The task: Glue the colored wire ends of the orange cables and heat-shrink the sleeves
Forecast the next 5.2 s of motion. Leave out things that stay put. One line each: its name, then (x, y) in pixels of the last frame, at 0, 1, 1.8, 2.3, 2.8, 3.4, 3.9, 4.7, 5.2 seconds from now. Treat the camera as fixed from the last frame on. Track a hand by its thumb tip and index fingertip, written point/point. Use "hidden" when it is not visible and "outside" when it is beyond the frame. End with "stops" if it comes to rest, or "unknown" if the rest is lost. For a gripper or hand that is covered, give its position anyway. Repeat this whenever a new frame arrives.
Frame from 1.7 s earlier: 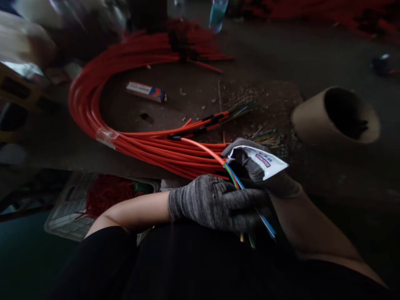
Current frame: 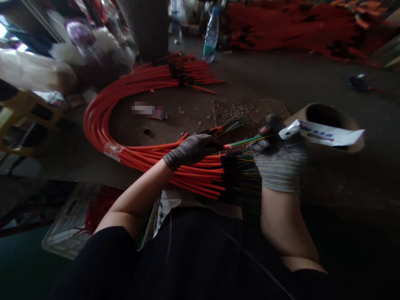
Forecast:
flattened white glue tube: (325, 134) hidden (271, 123) (223, 153) (218, 145) (212, 136) (228, 145) (226, 157) (240, 146)
orange cable with colored wire ends: hidden (220, 134) (212, 122) (191, 141) (188, 141) (190, 131) (190, 147) (201, 158) (206, 142)
left hand: (219, 149)/(223, 147) (219, 142)/(218, 134) (215, 117)/(219, 118) (168, 129)/(194, 112) (175, 130)/(198, 113) (194, 85)/(194, 99) (214, 163)/(221, 158) (233, 203)/(232, 188) (191, 146)/(196, 142)

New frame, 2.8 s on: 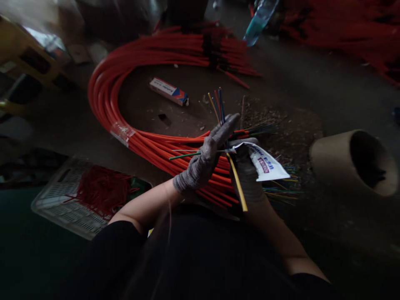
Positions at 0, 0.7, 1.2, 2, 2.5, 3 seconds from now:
flattened white glue tube: (256, 162) (251, 148) (268, 164) (258, 176) (288, 172) (357, 167)
orange cable with colored wire ends: (225, 150) (224, 135) (223, 157) (224, 167) (233, 148) (239, 162)
left hand: (219, 137)/(244, 116) (255, 78)/(242, 96) (257, 189)/(261, 180) (260, 234)/(254, 210) (210, 147)/(215, 143) (241, 165)/(242, 146)

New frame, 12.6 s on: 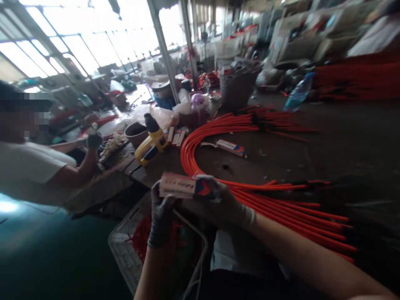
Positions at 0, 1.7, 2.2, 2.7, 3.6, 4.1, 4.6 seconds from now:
full white glue tube: hidden hidden hidden hidden (270, 178) outside outside
white and blue glue box: (186, 187) (257, 176) (292, 171) (297, 189) (248, 186) hidden hidden
left hand: (185, 189)/(176, 181) (268, 176)/(253, 175) (278, 167)/(273, 164) (280, 197)/(281, 183) (258, 193)/(252, 201) unknown
right hand: (193, 196)/(195, 178) (273, 161)/(268, 158) (325, 162)/(300, 181) (317, 167)/(316, 191) (270, 187)/(269, 178) outside outside

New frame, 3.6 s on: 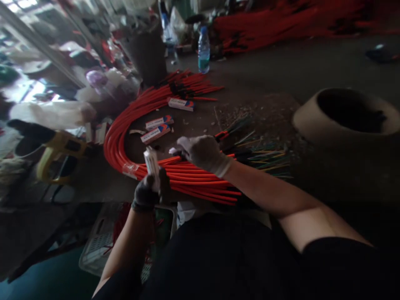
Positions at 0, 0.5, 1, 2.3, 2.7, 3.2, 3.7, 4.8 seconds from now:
full white glue tube: (177, 151) (242, 145) (300, 134) hidden (261, 146) (265, 138) (252, 132) hidden
orange cable with colored wire ends: hidden hidden hidden (226, 153) (214, 168) (211, 154) (210, 153) hidden
right hand: (176, 159)/(179, 150) (257, 154)/(248, 143) (331, 137)/(318, 133) unknown

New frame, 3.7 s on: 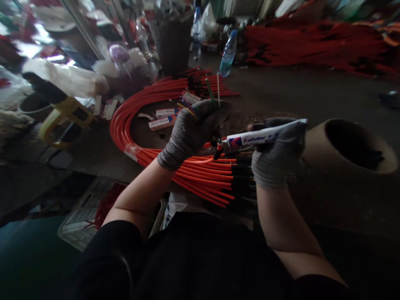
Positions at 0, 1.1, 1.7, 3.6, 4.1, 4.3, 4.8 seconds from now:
full white glue tube: (262, 137) hidden (346, 185) hidden (243, 142) (243, 136) (241, 126)
orange cable with colored wire ends: hidden hidden (227, 140) (214, 143) (201, 143) (206, 136) (205, 141)
left hand: (228, 110)/(230, 110) (243, 171)/(250, 152) (229, 153)/(228, 148) (244, 131)/(244, 119) (212, 149)/(213, 112) (212, 131)/(216, 108) (213, 105)/(215, 107)

